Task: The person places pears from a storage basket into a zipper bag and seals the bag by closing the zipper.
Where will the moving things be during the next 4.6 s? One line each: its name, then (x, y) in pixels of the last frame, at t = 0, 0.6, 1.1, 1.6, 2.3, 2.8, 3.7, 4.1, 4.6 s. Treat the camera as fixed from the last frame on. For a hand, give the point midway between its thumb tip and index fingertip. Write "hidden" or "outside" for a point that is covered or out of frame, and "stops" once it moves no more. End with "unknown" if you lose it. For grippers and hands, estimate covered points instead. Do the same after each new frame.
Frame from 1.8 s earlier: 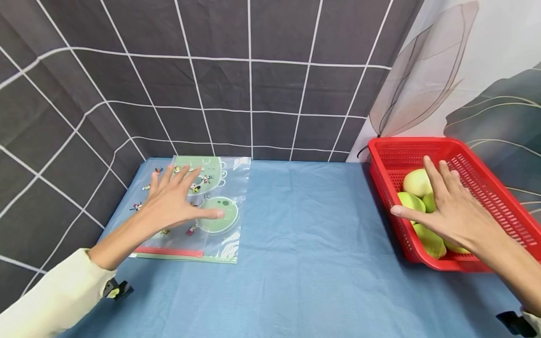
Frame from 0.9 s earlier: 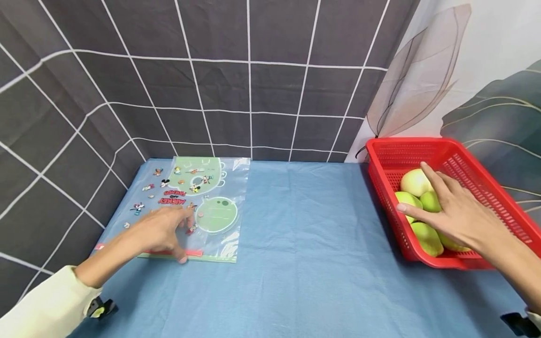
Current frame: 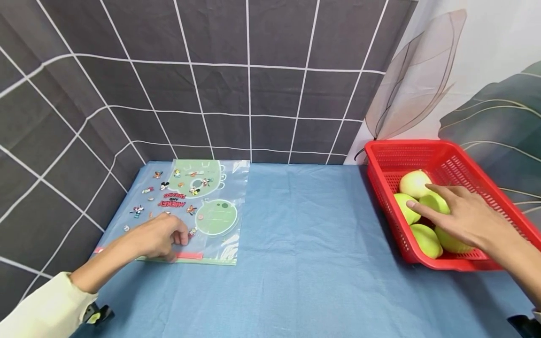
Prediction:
clear Mickey zipper bag with red zip: (156, 208) (158, 207) (159, 207) (158, 208) (155, 210) (156, 211) (158, 208) (158, 214) (168, 222)
green pear: (434, 204) (437, 203) (434, 203) (433, 205) (434, 205) (434, 205) (429, 191) (429, 184) (429, 177)
left hand: (180, 255) (177, 257) (175, 258) (173, 257) (168, 256) (168, 258) (175, 240) (182, 224) (198, 211)
right hand: (429, 195) (444, 205) (443, 210) (439, 209) (440, 209) (440, 209) (436, 195) (436, 188) (436, 180)

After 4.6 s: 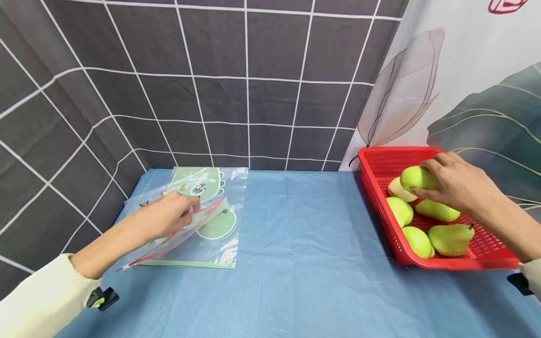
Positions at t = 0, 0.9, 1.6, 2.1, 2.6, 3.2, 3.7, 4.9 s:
clear Mickey zipper bag with red zip: (172, 222) (193, 237) (212, 234) (234, 232) (249, 226) (258, 224) (266, 220) (271, 225)
green pear: (417, 179) (405, 171) (389, 168) (375, 166) (361, 164) (339, 161) (334, 153) (322, 163)
left hand: (199, 214) (228, 204) (249, 196) (269, 190) (283, 185) (289, 183) (296, 178) (299, 183)
right hand: (425, 183) (414, 177) (398, 172) (383, 169) (369, 166) (350, 159) (347, 151) (335, 159)

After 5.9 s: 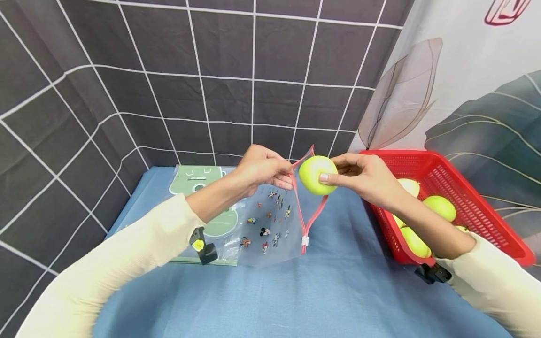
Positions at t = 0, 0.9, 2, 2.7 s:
clear Mickey zipper bag with red zip: (276, 218) (293, 192) stops
green pear: (319, 175) (282, 209) (290, 214) (291, 215)
left hand: (297, 171) (299, 149) (292, 151) (291, 155)
right hand: (328, 171) (352, 158) (390, 173) (412, 192)

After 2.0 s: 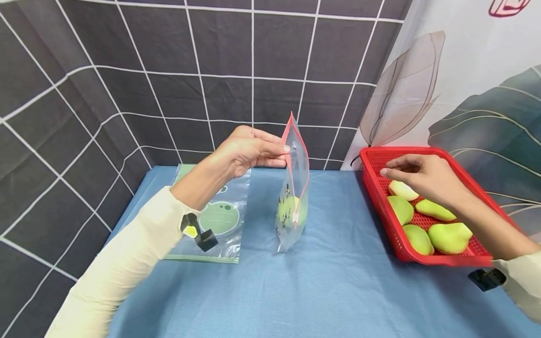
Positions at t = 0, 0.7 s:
right hand: (392, 170) (414, 189)

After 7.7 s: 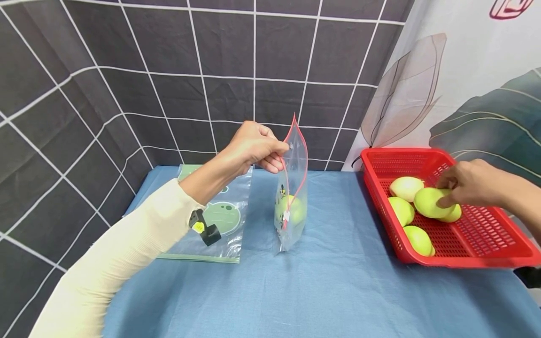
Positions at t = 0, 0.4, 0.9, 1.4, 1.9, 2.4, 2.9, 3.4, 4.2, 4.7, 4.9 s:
green pear with dark stem: hidden (422, 194) (409, 185) (389, 173) (374, 159) (354, 136) (334, 121) (316, 128) (314, 135) (315, 152) (315, 159)

